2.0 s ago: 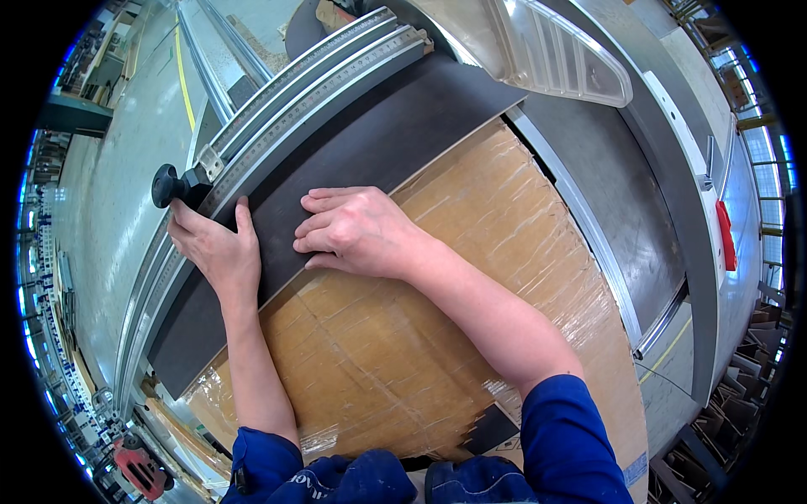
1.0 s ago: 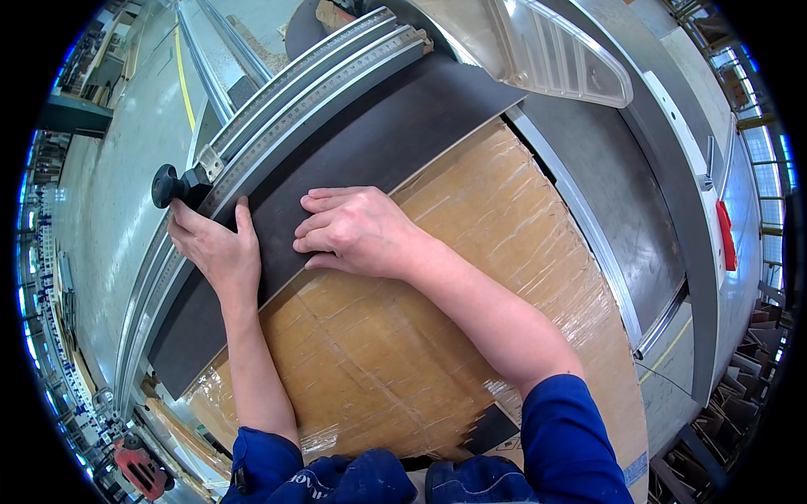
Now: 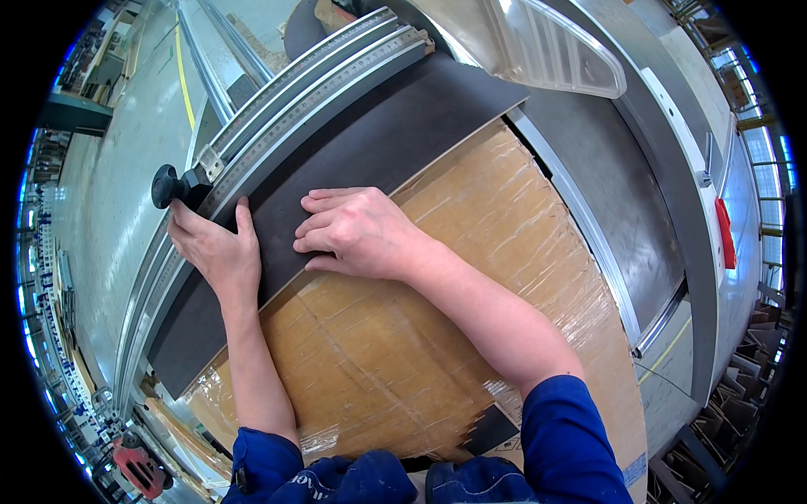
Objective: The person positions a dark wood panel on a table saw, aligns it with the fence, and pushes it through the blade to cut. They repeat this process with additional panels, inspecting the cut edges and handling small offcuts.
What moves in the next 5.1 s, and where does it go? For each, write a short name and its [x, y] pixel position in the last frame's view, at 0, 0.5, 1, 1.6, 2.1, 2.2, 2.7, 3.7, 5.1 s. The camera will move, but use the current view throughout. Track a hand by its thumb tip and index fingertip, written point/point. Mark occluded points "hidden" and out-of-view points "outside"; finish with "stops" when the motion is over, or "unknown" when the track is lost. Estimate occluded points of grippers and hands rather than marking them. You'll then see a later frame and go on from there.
long dark wood panel with white underside: [322, 171] [296, 208] [255, 260] [287, 215] [278, 231] [268, 241] [272, 406] [320, 499] outside
cardboard-covered sliding saw table with crosscut fence: [416, 310] [370, 346] [290, 432] [260, 468] stops
left hand: [238, 201]/[170, 194] [244, 199]/[178, 194] [246, 307]/[199, 296] [193, 336]/[197, 335] [206, 339]/[196, 342] [204, 351]/[198, 349] [242, 455]/[245, 441] outside outside/[270, 490]
right hand: [316, 262]/[304, 244] [314, 269]/[304, 239] [376, 325]/[358, 301] [449, 429]/[450, 412] [442, 424]/[443, 407] [432, 424]/[433, 406] [450, 309]/[420, 302] [556, 392]/[471, 344] unknown

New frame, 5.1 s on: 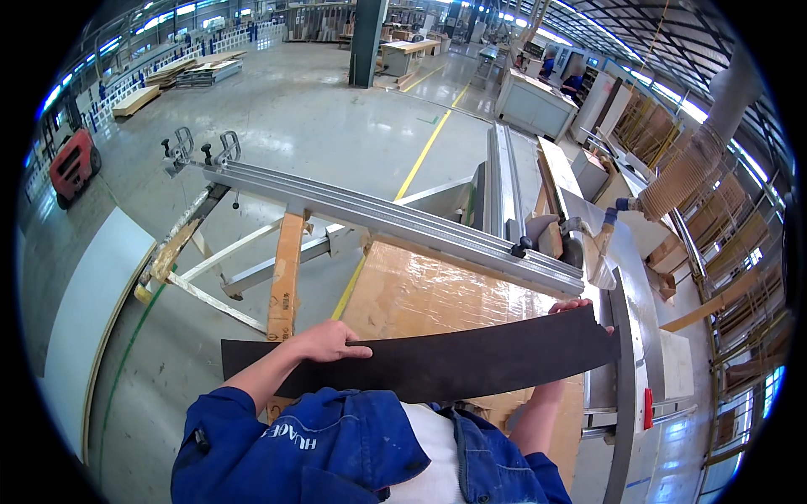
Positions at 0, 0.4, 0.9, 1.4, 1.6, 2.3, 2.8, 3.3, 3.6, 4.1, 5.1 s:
long dark wood panel with white underside: [431, 365] [430, 361] [470, 342] [439, 367] [441, 372] [435, 374] [434, 374] [434, 368] [434, 372] stops
left hand: [371, 354]/[348, 356] [381, 350]/[358, 355] [389, 342]/[384, 342] [422, 352]/[403, 359] [425, 356]/[402, 361] [429, 358]/[402, 361] [427, 359]/[397, 353] [425, 354]/[394, 350] [425, 357]/[393, 352] stops
right hand: [605, 322]/[594, 301] [591, 324]/[582, 319] [574, 332]/[569, 328] [582, 337]/[582, 325] [583, 358]/[584, 338] [619, 380]/[607, 360] [607, 374]/[610, 372] [604, 358]/[612, 361] [605, 363]/[618, 366] [610, 364]/[616, 369] [614, 360]/[611, 367]

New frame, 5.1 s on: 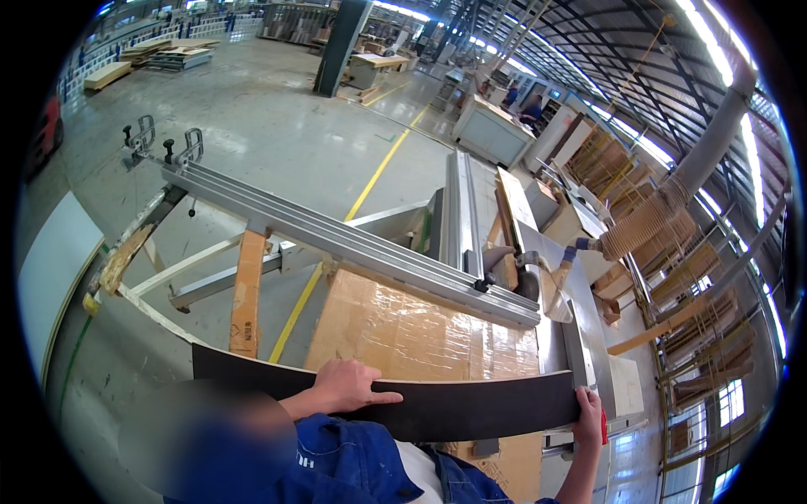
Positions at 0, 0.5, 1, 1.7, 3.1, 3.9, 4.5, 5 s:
long dark wood panel with white underside: [406, 411] [406, 412] [409, 411] [407, 410] [428, 427] [411, 426] [408, 425] [457, 430]
left hand: [401, 400]/[365, 390] [401, 400]/[362, 392] [403, 400]/[362, 391] [400, 398]/[361, 391] [426, 411]/[390, 396] [413, 401]/[374, 393] [403, 402]/[366, 397] [386, 398]/[349, 386]
right hand: [576, 389]/[574, 394] [576, 390]/[574, 398] [574, 390]/[575, 394] [574, 379]/[576, 395] [544, 452]/[540, 453] [524, 449]/[520, 459] [531, 441]/[525, 447] [545, 445]/[543, 441]

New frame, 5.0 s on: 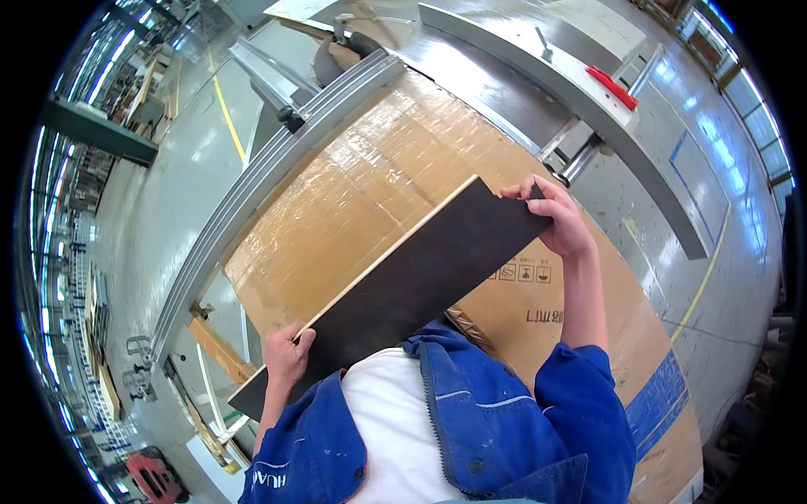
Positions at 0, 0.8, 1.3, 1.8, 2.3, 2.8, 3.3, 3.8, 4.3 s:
long dark wood panel with white underside: [391, 296] [393, 285] [392, 284] [393, 292] [392, 289] [383, 312] [364, 326] stops
left hand: [315, 328]/[298, 343] [320, 354]/[290, 356] [310, 361]/[297, 343] [330, 371]/[314, 350] [327, 373]/[316, 354] [332, 375]/[328, 359] [355, 361]/[347, 339] [352, 355]/[354, 335] [358, 353]/[360, 332]
right hand: [531, 202]/[526, 197] [517, 206]/[519, 171] [512, 201]/[508, 180] [515, 209]/[511, 191] [504, 214]/[510, 190] [510, 207]/[514, 193] [518, 202]/[520, 200] [520, 210]/[519, 206] [523, 211]/[519, 210]

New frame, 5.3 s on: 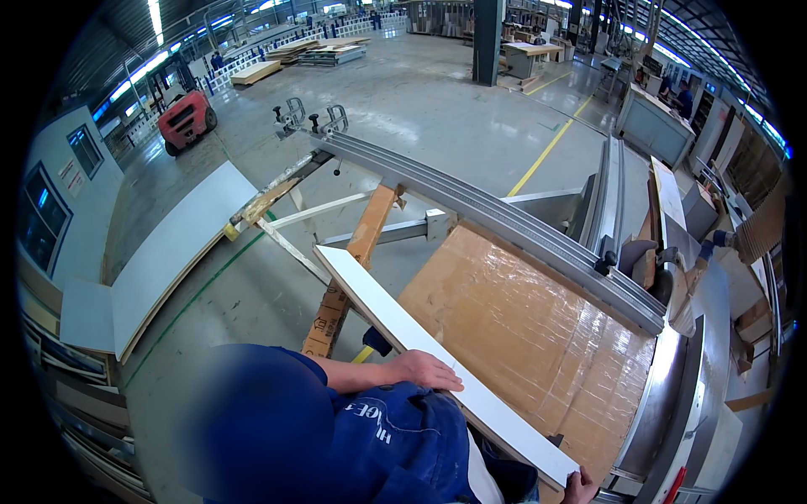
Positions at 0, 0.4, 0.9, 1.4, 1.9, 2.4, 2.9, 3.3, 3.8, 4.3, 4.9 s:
long dark wood panel with white underside: [441, 368] [448, 361] [456, 365] [511, 336] [535, 317] [554, 325] [566, 305] [568, 305] [577, 306] [577, 303] [581, 301]
cardboard-covered sliding saw table with crosscut fence: [517, 334] [517, 334] [517, 334] [517, 334] [517, 334] [517, 334] [517, 334] [517, 334] [517, 334] [516, 362] [523, 358]
left hand: [441, 388]/[462, 388] [442, 379]/[469, 379] [444, 372]/[470, 372] [531, 351]/[540, 340] [569, 335]/[574, 324] [508, 324]/[529, 314] [533, 306]/[547, 296] [531, 303]/[544, 295] [529, 299]/[542, 294] stops
right hand: [572, 475]/[575, 471] [583, 457]/[588, 451] [584, 456]/[586, 448] [574, 426]/[595, 420] [536, 377]/[573, 351] [553, 354]/[574, 338] [583, 339]/[602, 325] [584, 338]/[604, 329] [583, 336]/[609, 334] [582, 332]/[607, 330] [586, 329]/[609, 329]

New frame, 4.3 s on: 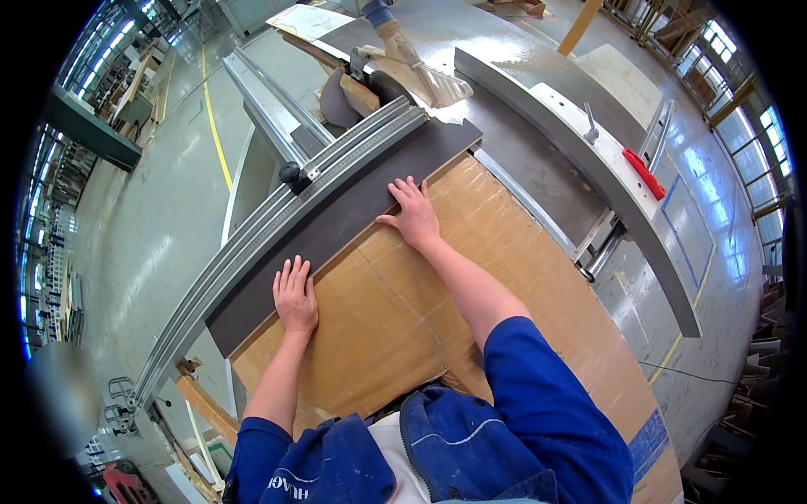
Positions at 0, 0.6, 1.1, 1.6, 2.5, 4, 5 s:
long dark wood panel with white underside: [340, 217] [340, 210] [342, 211] [342, 202] [331, 200] [331, 226] [328, 260]
cardboard-covered sliding saw table with crosscut fence: [388, 290] [386, 277] [393, 277] [384, 272] [374, 263] [383, 294] [368, 323]
left hand: [308, 279]/[306, 262] [309, 277]/[307, 257] [274, 210]/[258, 201] [270, 205]/[256, 199] [269, 193]/[255, 189] [293, 209]/[265, 196] [262, 333]/[234, 343]
right hand: [379, 220]/[392, 185] [378, 212]/[393, 179] [380, 213]/[393, 178] [376, 209]/[388, 174] [374, 196]/[384, 164] [397, 254]/[394, 235] [396, 272]/[379, 218]

